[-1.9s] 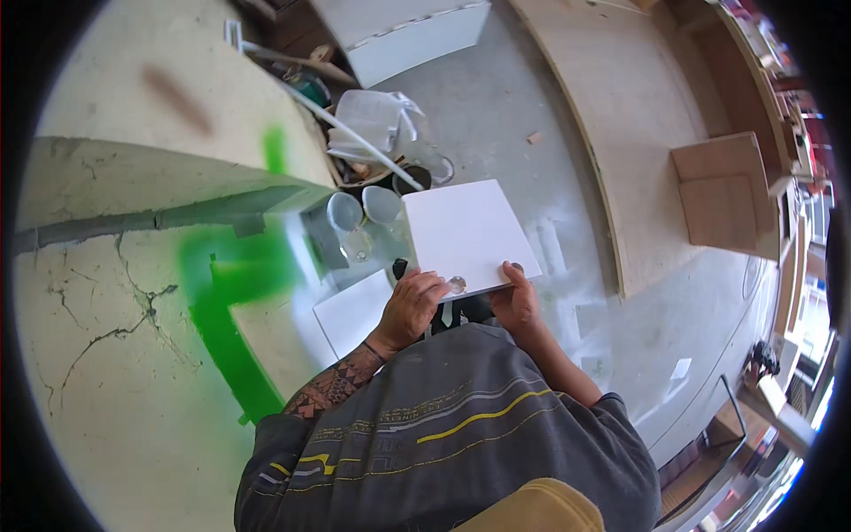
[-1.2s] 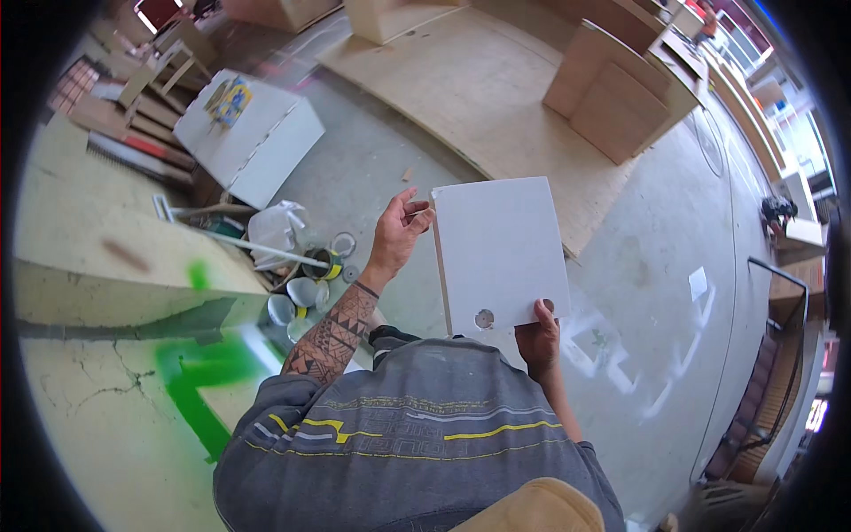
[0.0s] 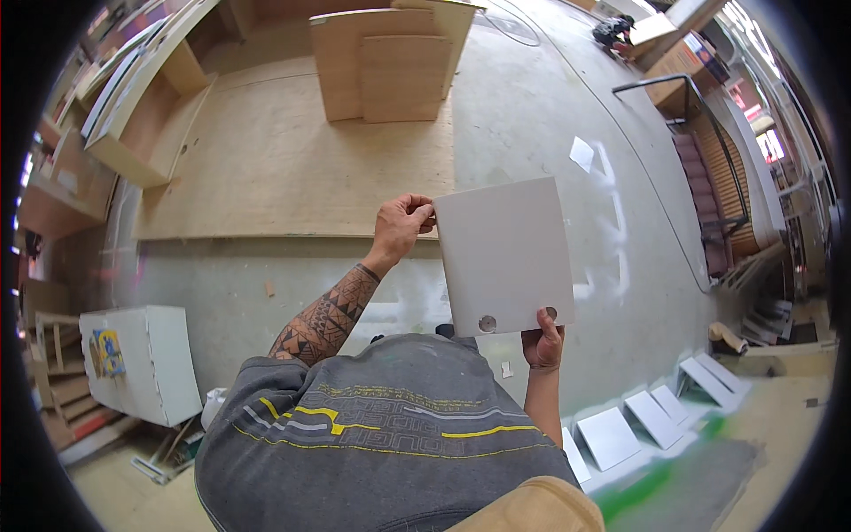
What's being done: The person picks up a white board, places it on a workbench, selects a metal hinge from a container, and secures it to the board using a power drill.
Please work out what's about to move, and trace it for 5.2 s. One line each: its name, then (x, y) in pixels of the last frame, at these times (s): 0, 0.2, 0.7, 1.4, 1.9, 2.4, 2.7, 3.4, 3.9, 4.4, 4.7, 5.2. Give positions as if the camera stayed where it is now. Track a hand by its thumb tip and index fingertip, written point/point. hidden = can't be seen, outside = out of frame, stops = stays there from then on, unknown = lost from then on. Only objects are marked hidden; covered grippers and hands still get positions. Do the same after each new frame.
white board with two hinge holes: (504, 257) (540, 247) (603, 223) (619, 165) (616, 123) (626, 108) (627, 98) (611, 54) (590, 36) (572, 26) (561, 19) (545, 5)
left hand: (429, 205)/(432, 205) (479, 189)/(480, 190) (562, 171)/(561, 173) (581, 125)/(578, 131) (583, 87)/(580, 92) (592, 66)/(589, 62) (610, 59)/(607, 55) (589, 30)/(585, 28) (564, 12)/(562, 13) outside/(545, 2) outside outside
right hand: (541, 310)/(549, 291) (566, 299)/(575, 283) (621, 269)/(623, 259) (638, 199)/(641, 193) (634, 149)/(634, 147) (646, 130)/(643, 126) (647, 119)/(643, 114) (631, 75)/(625, 72) (611, 52)/(604, 51) (595, 35)/(587, 33) (583, 29)/(577, 27) (567, 9)/(560, 10)

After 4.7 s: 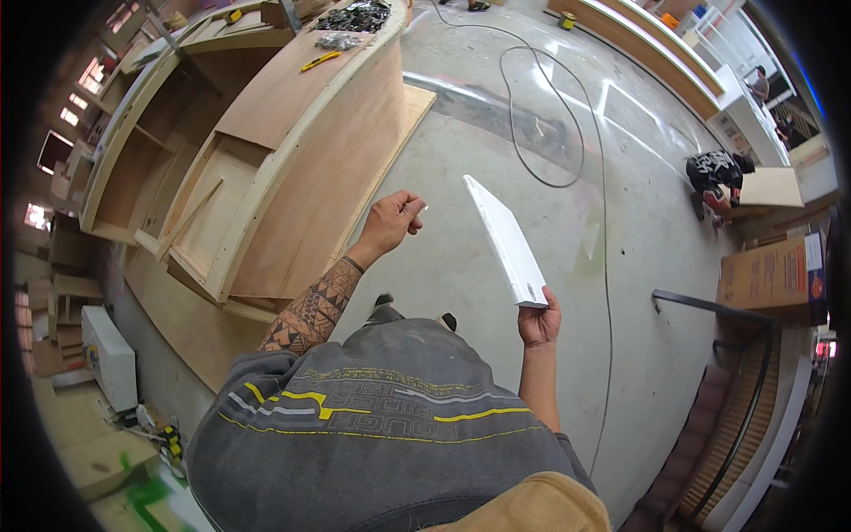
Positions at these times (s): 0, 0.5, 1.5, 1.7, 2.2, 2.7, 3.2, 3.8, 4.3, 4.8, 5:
white board with two hinge holes: (507, 242) (486, 189) (455, 70) (458, 50) (443, 48) (426, 52) (400, 58) (380, 80) stops
yellow utility knife: (319, 61) (319, 61) (319, 61) (319, 61) (322, 75) (310, 71) (286, 73) (287, 86) (302, 84) stops
left hand: (422, 206)/(420, 206) (408, 141)/(405, 141) (325, 105)/(324, 111) (329, 92)/(326, 97) (319, 84)/(310, 81) (308, 85)/(307, 84) (292, 86)/(287, 87) (292, 99)/(301, 110) (303, 95)/(304, 106) (309, 95)/(309, 105) (310, 97)/(309, 106)
right hand: (548, 289)/(537, 276) (537, 217)/(524, 208) (496, 79)/(490, 80) (497, 54)/(491, 57) (483, 50)/(478, 54) (465, 52)/(460, 56) (440, 44)/(432, 48) (419, 60)/(412, 65) (421, 65)/(414, 70) stops

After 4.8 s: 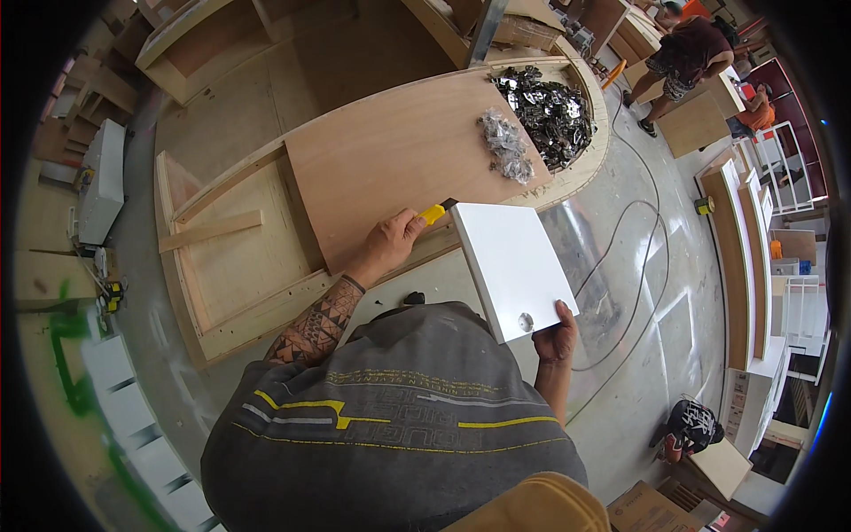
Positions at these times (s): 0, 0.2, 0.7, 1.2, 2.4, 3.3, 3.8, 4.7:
white board with two hinge holes: (515, 267) (514, 268) (514, 268) (513, 267) (515, 265) (514, 260) (523, 256) (562, 242)
yellow utility knife: (431, 215) (431, 216) (432, 217) (432, 214) (436, 224) (439, 226) (409, 222) (440, 185)
left hand: (422, 220)/(415, 222) (422, 221)/(414, 224) (425, 222)/(415, 227) (424, 220)/(415, 223) (430, 228)/(422, 230) (433, 232)/(426, 233) (428, 232)/(419, 241) (468, 204)/(451, 190)
right hand: (560, 302)/(550, 290) (561, 303)/(550, 288) (561, 303)/(550, 288) (561, 302)/(550, 289) (563, 300)/(552, 287) (565, 295)/(554, 286) (573, 296)/(564, 286) (601, 302)/(605, 279)

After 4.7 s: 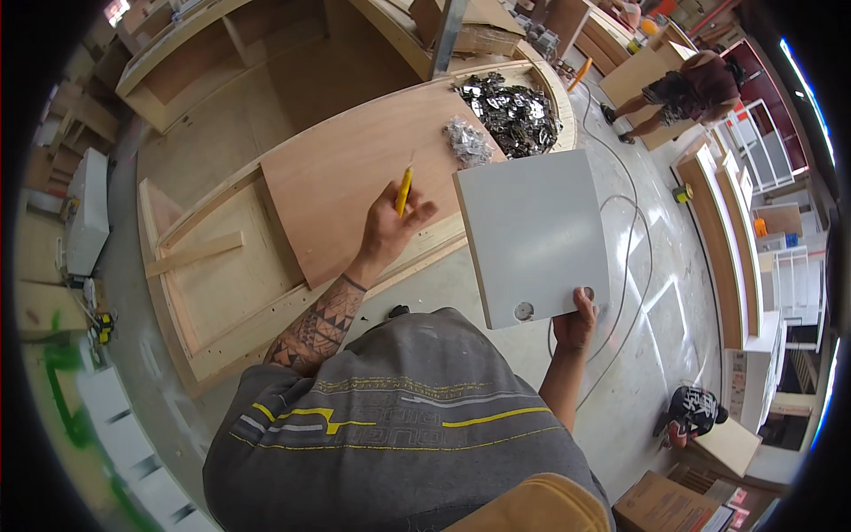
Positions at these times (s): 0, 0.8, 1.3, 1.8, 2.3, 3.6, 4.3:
white board with two hinge holes: (532, 237) (507, 219) (473, 220) (544, 178) (398, 177) (362, 178) (362, 178)
yellow utility knife: (404, 190) (401, 201) (359, 245) (409, 234) (246, 257) (248, 269) (248, 269)
left hand: (435, 208)/(419, 197) (431, 205)/(406, 196) (377, 230)/(382, 234) (409, 236)/(401, 228) (259, 265)/(250, 261) (368, 251)/(364, 245) (369, 246)/(362, 247)
right hand: (579, 293)/(581, 271) (559, 247)/(548, 230) (532, 232)/(513, 220) (595, 222)/(587, 212) (456, 196)/(449, 189) (442, 219)/(435, 232) (418, 229)/(415, 221)

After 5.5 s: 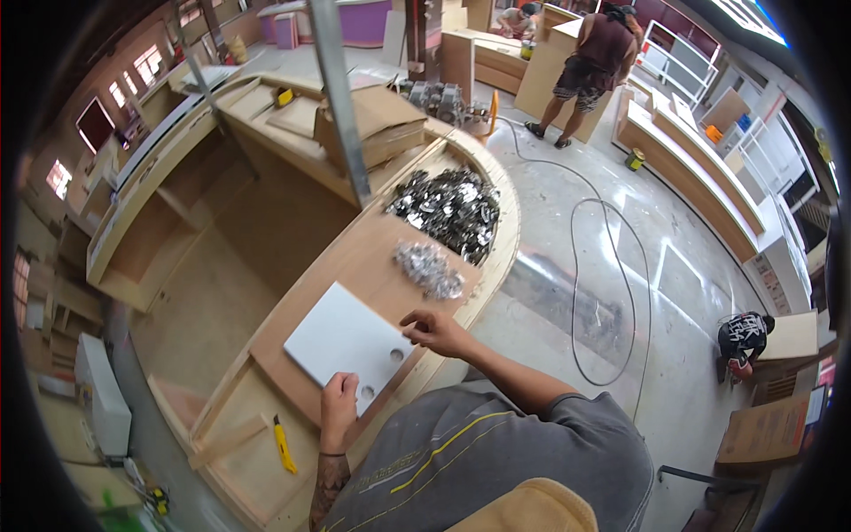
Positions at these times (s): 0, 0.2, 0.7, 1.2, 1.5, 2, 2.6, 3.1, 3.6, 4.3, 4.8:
yellow and black cordless drill: hidden (334, 85) (334, 85) (334, 85) (334, 85) (334, 85) (334, 85) (316, 122) (367, 43) (550, 119) (609, 178)
left hand: (358, 376)/(359, 384) (391, 336)/(396, 343) (565, 274)/(565, 271) (587, 207)/(587, 204) (581, 156)/(584, 158) (571, 138)/(574, 145) (393, 78)/(388, 76) (314, 126)/(302, 115) (360, 48)/(353, 33) (553, 123)/(538, 114) (635, 181)/(605, 181)
right hand: (406, 337)/(404, 327) (414, 338)/(407, 324) (566, 271)/(568, 275) (607, 222)/(602, 231) (601, 169)/(599, 166) (582, 148)/(580, 150) (569, 187)/(570, 190) (544, 155)/(546, 162) (523, 133)/(524, 137) (538, 124)/(537, 131) (573, 184)/(572, 206)

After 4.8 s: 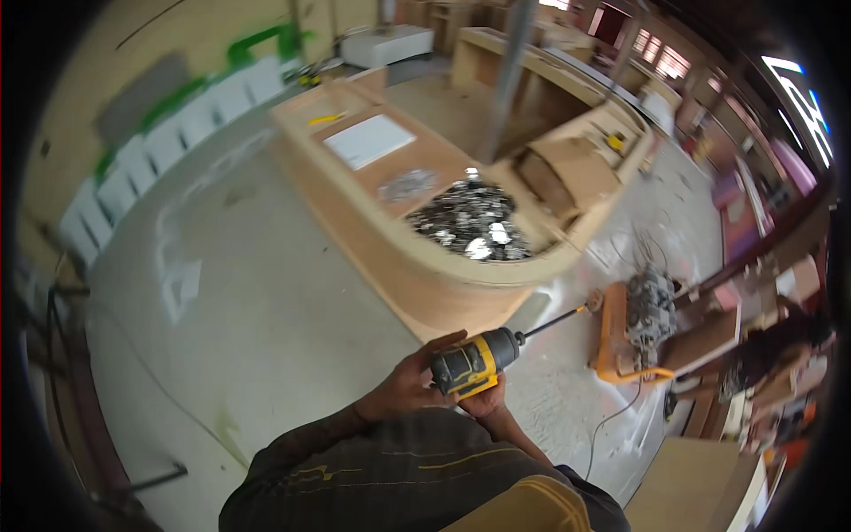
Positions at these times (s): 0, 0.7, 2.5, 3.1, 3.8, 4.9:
yellow and black cordless drill: (472, 363) (248, 254) (301, 100) (301, 93) stops
left hand: (455, 397)/(458, 334) (253, 254)/(256, 238) (310, 101)/(308, 103) (379, 183)/(384, 187) (352, 146)/(354, 149) (269, 228)/(269, 227)
right hand: (494, 359)/(461, 348) (313, 251)/(307, 263) (401, 184)/(398, 188) (379, 187)/(390, 189) (385, 202)/(389, 203) (392, 189)/(393, 195)

